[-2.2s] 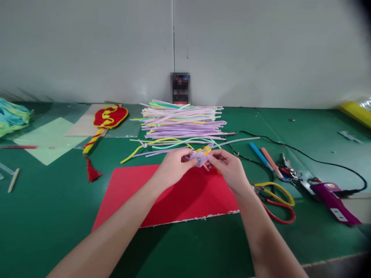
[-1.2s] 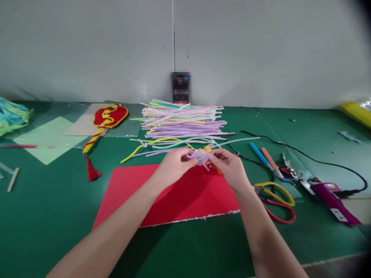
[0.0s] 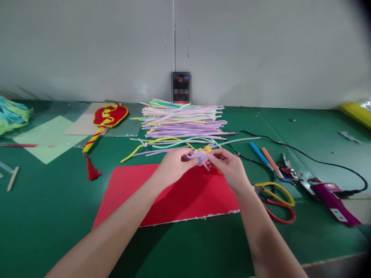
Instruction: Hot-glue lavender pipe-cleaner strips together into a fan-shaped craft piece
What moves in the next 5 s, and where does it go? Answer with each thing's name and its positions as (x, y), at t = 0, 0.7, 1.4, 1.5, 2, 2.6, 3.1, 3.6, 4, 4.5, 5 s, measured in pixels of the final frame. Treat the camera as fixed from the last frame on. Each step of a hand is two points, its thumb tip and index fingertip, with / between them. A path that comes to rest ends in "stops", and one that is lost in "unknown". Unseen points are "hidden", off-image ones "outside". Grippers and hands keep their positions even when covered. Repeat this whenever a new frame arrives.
lavender pipe-cleaner fan piece: (201, 157) (201, 148) (202, 159) (203, 162) (197, 168) (197, 170) (197, 170) (196, 172) (197, 172) (203, 161) (200, 157)
left hand: (198, 159)/(201, 159) (193, 153)/(193, 150) (197, 158)/(197, 160) (199, 162)/(198, 163) (198, 161)/(200, 160) (200, 158)/(200, 160) (199, 158)/(198, 159) (203, 160)/(200, 160) (199, 157)/(198, 159) (202, 158)/(202, 160) (200, 155)/(198, 156)
right hand: (209, 156)/(208, 155) (212, 154)/(212, 152) (211, 153)/(208, 153) (208, 157)/(206, 155) (204, 162)/(203, 160) (204, 163)/(203, 162) (202, 163)/(202, 164) (202, 164)/(201, 163) (202, 164)/(202, 164) (211, 155)/(211, 155) (209, 157)/(208, 157)

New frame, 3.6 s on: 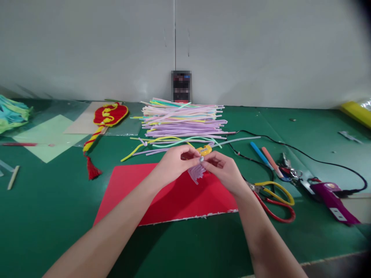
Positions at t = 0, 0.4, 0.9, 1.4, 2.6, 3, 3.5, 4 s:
lavender pipe-cleaner fan piece: (197, 171) (197, 171) (203, 161) (200, 156) (179, 142) (180, 143) (182, 146) (182, 147)
yellow hot glue gun: (207, 151) (207, 151) (207, 151) (207, 151) (225, 136) (218, 140) stops
left hand: (203, 159)/(201, 159) (199, 157)/(198, 158) (202, 157)/(202, 159) (200, 154)/(199, 156) (183, 140)/(182, 135) (182, 142)/(182, 140) (183, 143)/(184, 141) (185, 144)/(185, 143)
right hand: (203, 163)/(202, 162) (203, 163)/(202, 163) (211, 154)/(211, 154) (209, 156)/(208, 156) (229, 147)/(229, 145) (212, 152)/(222, 148) stops

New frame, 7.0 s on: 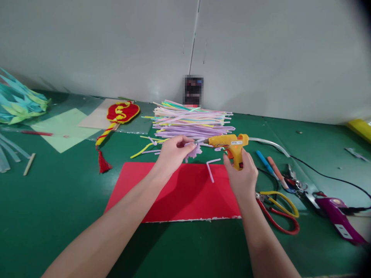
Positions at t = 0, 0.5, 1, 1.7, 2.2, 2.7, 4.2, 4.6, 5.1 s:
lavender pipe-cleaner fan piece: (194, 150) (193, 150) (193, 150) (193, 149) (193, 148) (197, 156) (202, 168) stops
yellow hot glue gun: (231, 144) (230, 144) (232, 143) (233, 143) (219, 151) (214, 157) (218, 159) stops
left hand: (196, 145)/(195, 144) (195, 145)/(195, 145) (195, 145)/(194, 144) (195, 144)/(194, 143) (195, 144)/(195, 143) (201, 150)/(200, 151) (208, 163)/(206, 164) stops
right hand: (226, 156)/(233, 149) (227, 156)/(232, 150) (227, 156)/(232, 151) (228, 156)/(233, 151) (218, 159)/(225, 154) (221, 157)/(221, 153) (214, 167)/(212, 162) stops

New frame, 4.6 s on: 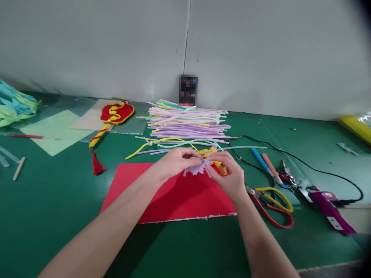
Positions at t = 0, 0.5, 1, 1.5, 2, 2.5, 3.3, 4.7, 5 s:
lavender pipe-cleaner fan piece: (198, 167) (198, 167) (198, 168) (197, 168) (197, 168) (199, 167) (197, 168) (192, 154) (197, 155)
left hand: (203, 162)/(202, 163) (204, 162)/(203, 162) (204, 162)/(204, 163) (204, 163)/(203, 164) (204, 163)/(203, 164) (206, 165)/(205, 164) (204, 162)/(203, 165) (195, 148)/(194, 149) (198, 152)/(195, 152)

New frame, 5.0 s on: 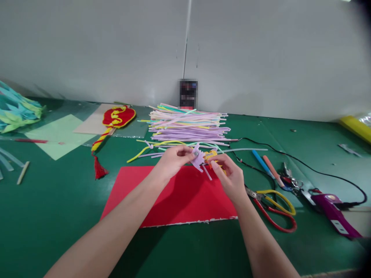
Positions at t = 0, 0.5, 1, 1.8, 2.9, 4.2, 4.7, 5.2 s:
lavender pipe-cleaner fan piece: (198, 158) (204, 163) (207, 164) (207, 170) (184, 170) (187, 174) (187, 173) (186, 166)
yellow hot glue gun: (212, 158) (212, 158) (212, 158) (212, 158) (208, 158) (240, 146) (225, 154) (227, 156)
left hand: (198, 155)/(196, 154) (204, 160)/(201, 160) (204, 160)/(204, 158) (203, 164)/(206, 166) (181, 168)/(182, 167) (182, 172)/(183, 170) (182, 171)/(183, 170) (179, 168)/(178, 165)
right hand: (214, 163)/(210, 161) (211, 164)/(210, 163) (213, 164)/(211, 164) (212, 162)/(210, 160) (213, 163)/(216, 161) (245, 153)/(245, 151) (234, 156)/(236, 154) (198, 159)/(193, 159)

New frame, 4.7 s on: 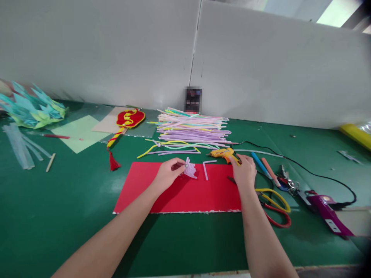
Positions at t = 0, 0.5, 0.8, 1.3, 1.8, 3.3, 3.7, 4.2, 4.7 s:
left hand: (185, 167)/(187, 166) (183, 164)/(182, 162) (185, 166)/(183, 163) (186, 166)/(185, 166) (180, 160)/(182, 159) (184, 164)/(185, 165) (183, 163)/(186, 165) (184, 164)/(188, 166) (183, 164)/(189, 164)
right hand: (233, 156)/(236, 155) (200, 157)/(196, 157) (195, 165)/(194, 164) (195, 167)/(194, 165) (198, 164)/(195, 163) (192, 168)/(192, 171) stops

